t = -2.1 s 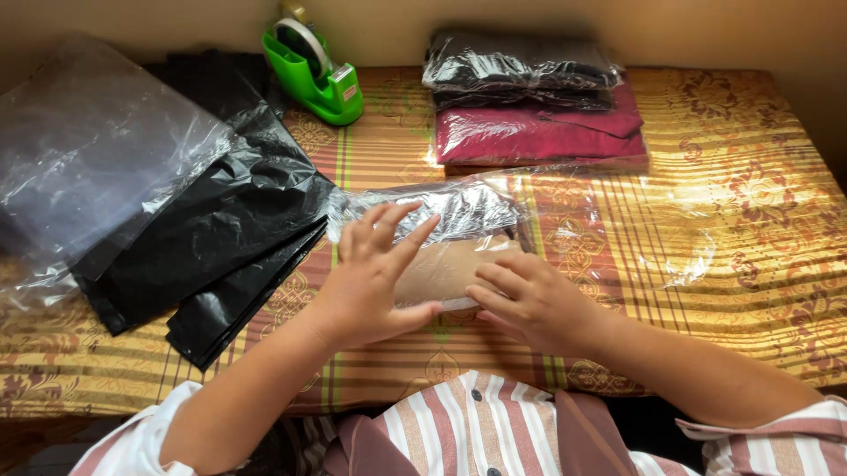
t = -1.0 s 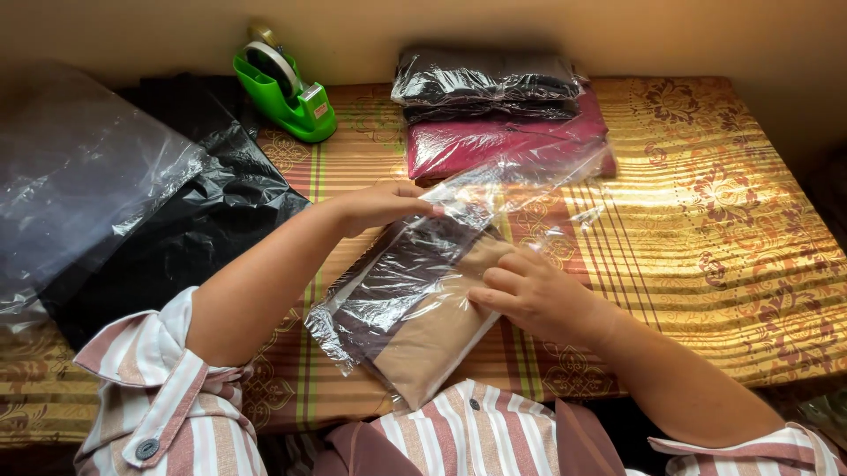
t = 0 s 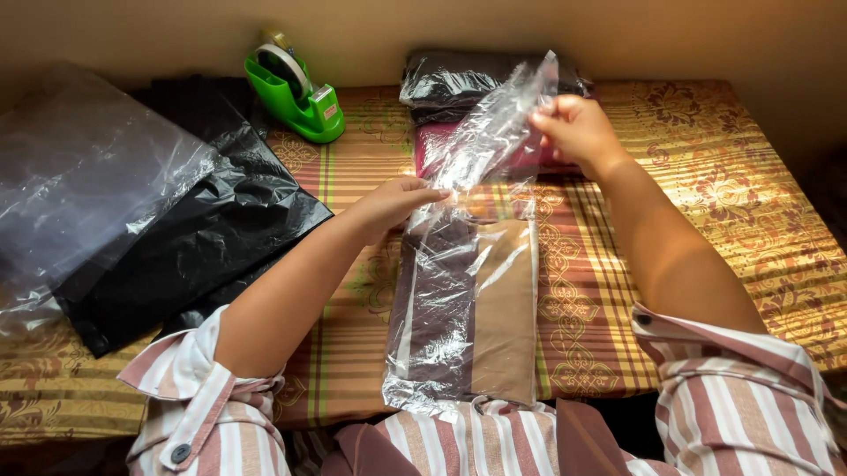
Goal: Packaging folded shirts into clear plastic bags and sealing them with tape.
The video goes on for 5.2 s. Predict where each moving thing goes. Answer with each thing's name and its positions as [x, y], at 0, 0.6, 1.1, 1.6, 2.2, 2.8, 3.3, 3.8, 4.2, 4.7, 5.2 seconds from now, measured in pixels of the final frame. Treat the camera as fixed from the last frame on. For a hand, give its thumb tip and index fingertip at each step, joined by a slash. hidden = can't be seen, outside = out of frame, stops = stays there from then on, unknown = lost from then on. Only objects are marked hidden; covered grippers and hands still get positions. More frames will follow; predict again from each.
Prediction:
folded striped shirt in clear plastic bag: [466, 307] [470, 290] [466, 293] [466, 293] [463, 291] [467, 290] [467, 289] [467, 291] [468, 287] stops
left hand: [440, 195]/[433, 202] [433, 187]/[435, 175] [436, 189]/[423, 166] [441, 189]/[391, 129] [428, 147]/[390, 126] [427, 112]/[421, 109] [390, 80]/[409, 95] [427, 95]/[412, 96] [435, 102]/[413, 93] [438, 136]/[419, 118] [420, 170]/[400, 137]
right hand: [533, 117]/[538, 117] [492, 139]/[505, 145] [489, 179]/[488, 160] [487, 155]/[498, 123] [458, 138]/[461, 125] [473, 132]/[467, 117] [431, 114]/[434, 105] [439, 105]/[437, 98] [464, 92]/[467, 53] [469, 103]/[489, 100] [480, 211]/[469, 201]

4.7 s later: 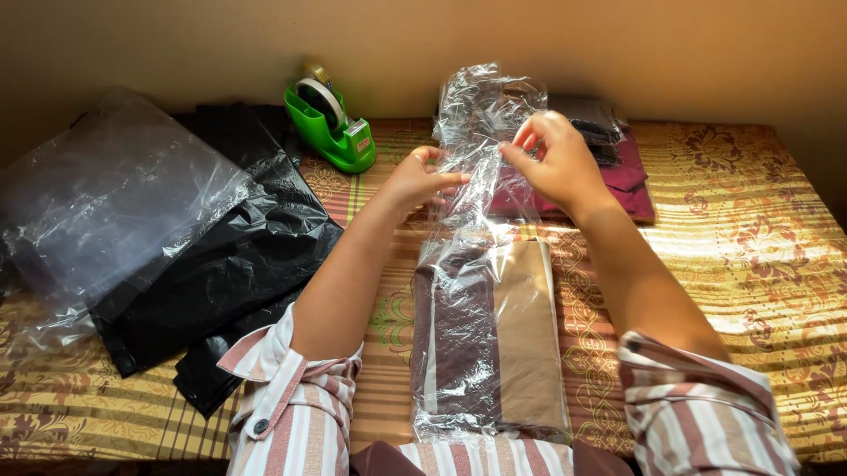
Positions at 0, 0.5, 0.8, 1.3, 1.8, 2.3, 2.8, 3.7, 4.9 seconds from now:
folded striped shirt in clear plastic bag: [488, 331] [487, 329] [488, 333] [490, 332] [498, 349] [523, 278] [520, 260] [496, 234] [502, 267]
left hand: [465, 179]/[446, 159] [445, 211]/[427, 177] [392, 255]/[440, 253] [425, 335]/[473, 276] [426, 353]/[477, 283] [441, 276]/[460, 266] [377, 198]/[456, 204] [435, 170]/[441, 194] [434, 297]/[460, 287]
right hand: [498, 151]/[518, 149] [504, 258]/[493, 246] [568, 273]/[530, 256] [551, 348]/[506, 286] [555, 355]/[510, 284] [566, 286]/[536, 278] [578, 286]/[560, 269] [559, 217]/[570, 222] [562, 301]/[557, 281]

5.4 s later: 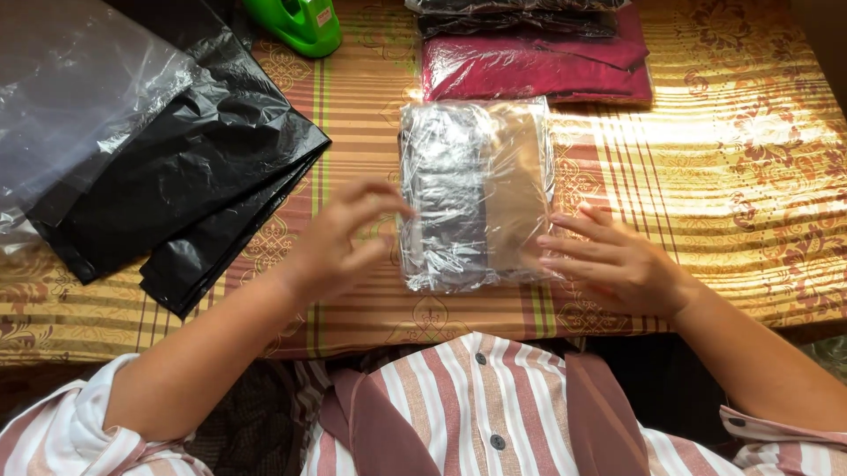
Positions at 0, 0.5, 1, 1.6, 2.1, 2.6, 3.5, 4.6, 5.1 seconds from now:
left hand: [392, 237]/[413, 217] [413, 205]/[398, 124] [420, 235]/[432, 179] [384, 181]/[409, 157] [415, 231]/[441, 230] [427, 234]/[443, 233] [440, 242]/[443, 237] [424, 202]/[441, 203] [424, 206]/[431, 221]
right hand: [578, 269]/[545, 264] [556, 200]/[561, 167] [570, 224]/[565, 205] [570, 242]/[562, 197] [593, 208]/[572, 187] [541, 253]/[538, 238] [452, 255]/[465, 259] [467, 293]/[464, 284] [526, 297]/[521, 289]

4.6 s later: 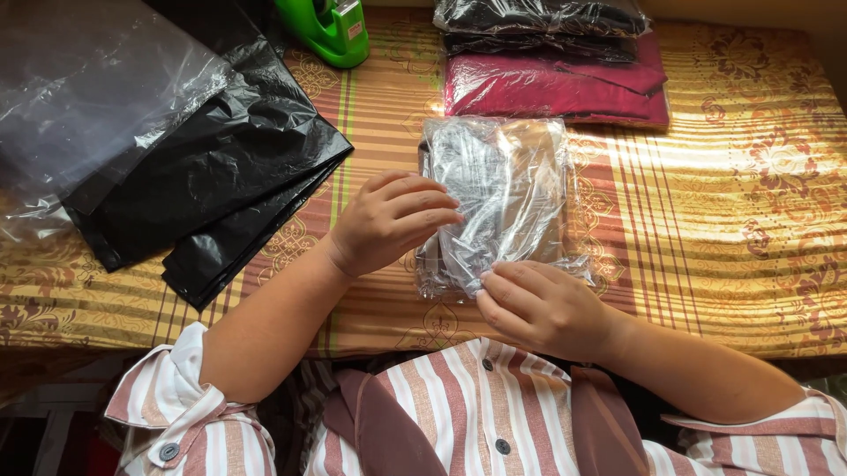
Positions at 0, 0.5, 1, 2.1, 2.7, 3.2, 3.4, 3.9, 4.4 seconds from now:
folded striped shirt in clear plastic bag: [494, 205] [495, 212] [500, 220] [501, 223] [500, 225] stops
left hand: [443, 213]/[460, 214] [443, 217]/[449, 232] [449, 216]/[464, 224] [460, 110]/[473, 133] [455, 123]/[465, 152] [478, 144]/[459, 169] [481, 156]/[462, 181] [478, 170]/[463, 190] [441, 232]/[471, 222]
right hand: [482, 304]/[480, 295] [539, 311]/[535, 303] [558, 223]/[537, 210] [538, 205]/[509, 206] [544, 172]/[519, 176] [532, 162]/[524, 148] [531, 166]/[553, 171] [522, 199]/[551, 113] [529, 178]/[528, 184]

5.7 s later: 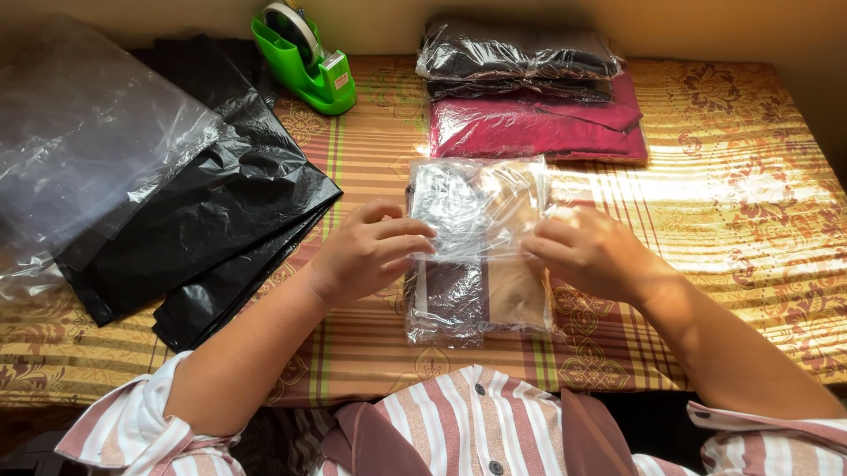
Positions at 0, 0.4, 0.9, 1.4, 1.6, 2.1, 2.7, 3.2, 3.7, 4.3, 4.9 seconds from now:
folded striped shirt in clear plastic bag: [478, 247] [477, 249] [475, 249] [477, 250] [476, 250] [477, 248] [479, 248] [460, 246] [460, 246] [462, 248] [477, 245]
piece of clear tape: hidden hidden hidden hidden hidden hidden hidden hidden [323, 56] [337, 61] [383, 77]
left hand: [418, 250]/[429, 251] [416, 202]/[408, 208] [415, 224]/[409, 196] [421, 222]/[432, 180] [457, 252]/[484, 235] [457, 317]/[473, 245] [454, 315]/[467, 246] [455, 314]/[462, 251] [455, 310]/[463, 245] [457, 313]/[464, 248] [461, 319]/[471, 244]
right hand: [547, 249]/[531, 246] [538, 265]/[521, 255] [547, 254]/[534, 257] [541, 261]/[533, 265] [543, 270]/[529, 266] [541, 311]/[536, 272] [410, 114]/[415, 98] [321, 52]/[335, 63] [329, 52]/[333, 60] [345, 70]/[344, 75] [387, 76]/[378, 69]

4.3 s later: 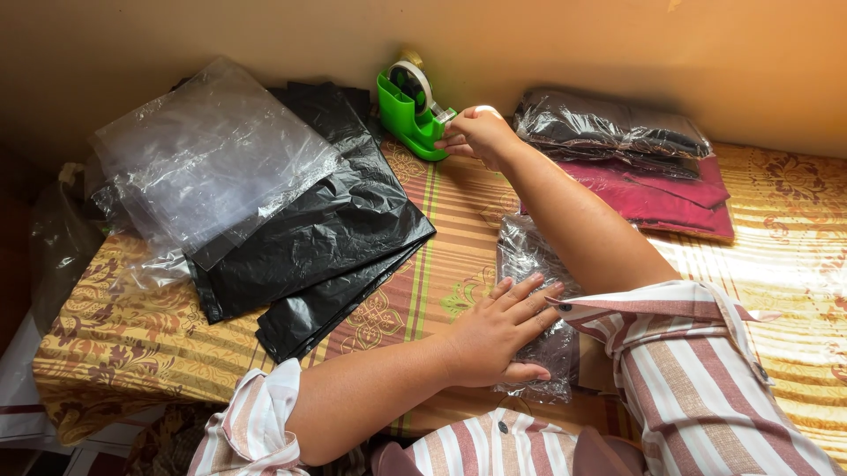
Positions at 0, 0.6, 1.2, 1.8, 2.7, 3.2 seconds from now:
folded striped shirt in clear plastic bag: [548, 307] [564, 305] [564, 297] [566, 299] [566, 304] [564, 309]
piece of clear tape: [446, 118] [494, 137] [584, 298] [570, 305] hidden hidden
left hand: [547, 374]/[558, 308] [548, 381]/[565, 305] [550, 380]/[568, 302] [551, 378]/[565, 325] [550, 384]/[566, 329] [497, 262]/[483, 238]
right hand: [451, 126]/[450, 130] [498, 137]/[490, 130] [586, 329]/[580, 270] [580, 334]/[568, 282] [594, 351]/[592, 316] [650, 296]/[653, 273]

